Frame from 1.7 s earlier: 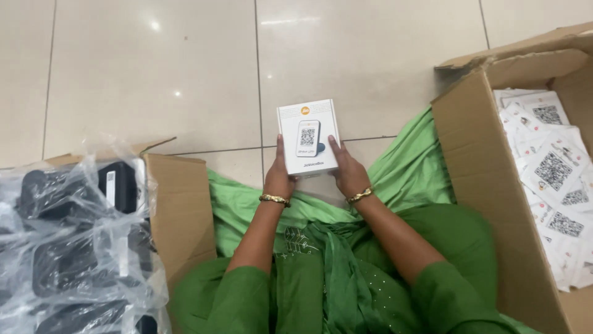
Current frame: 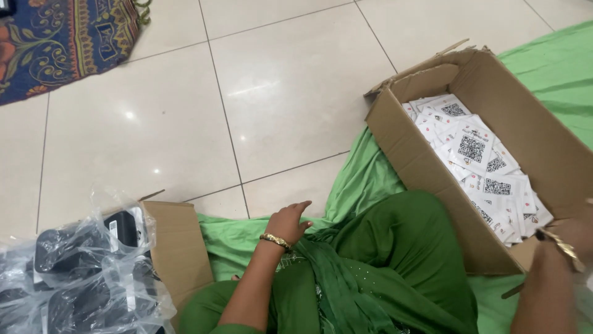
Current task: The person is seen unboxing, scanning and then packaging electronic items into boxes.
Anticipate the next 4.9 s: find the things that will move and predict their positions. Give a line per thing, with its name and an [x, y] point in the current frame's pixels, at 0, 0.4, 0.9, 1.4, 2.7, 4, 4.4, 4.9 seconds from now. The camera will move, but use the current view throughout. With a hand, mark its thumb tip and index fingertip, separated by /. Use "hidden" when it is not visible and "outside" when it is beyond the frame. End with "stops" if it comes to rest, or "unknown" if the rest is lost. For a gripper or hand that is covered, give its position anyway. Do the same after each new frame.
white Jio product box: hidden hidden hidden hidden [280, 35] [282, 170] stops
left hand: [311, 224]/[309, 202] [310, 225]/[307, 202] [309, 231]/[304, 215] [303, 230]/[292, 223] [294, 213]/[280, 202] [288, 188]/[278, 198] [288, 184]/[260, 192] [287, 183]/[259, 188]

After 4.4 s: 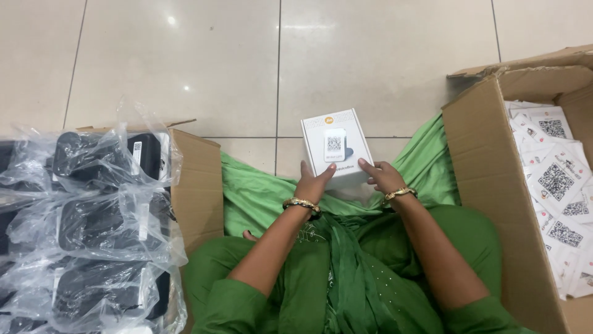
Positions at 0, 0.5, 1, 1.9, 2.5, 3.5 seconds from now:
white QR code card: hidden hidden hidden [378, 136] [531, 184] hidden
left hand: [334, 166]/[299, 163] [333, 163]/[299, 158] [336, 158]/[321, 174] [372, 174]/[365, 143] [516, 196]/[515, 162] [345, 184]/[317, 149]
right hand: [361, 161]/[366, 171] [355, 159]/[357, 172] [371, 159]/[382, 172] [391, 153]/[402, 145] [532, 195]/[571, 190] [337, 136]/[366, 119]

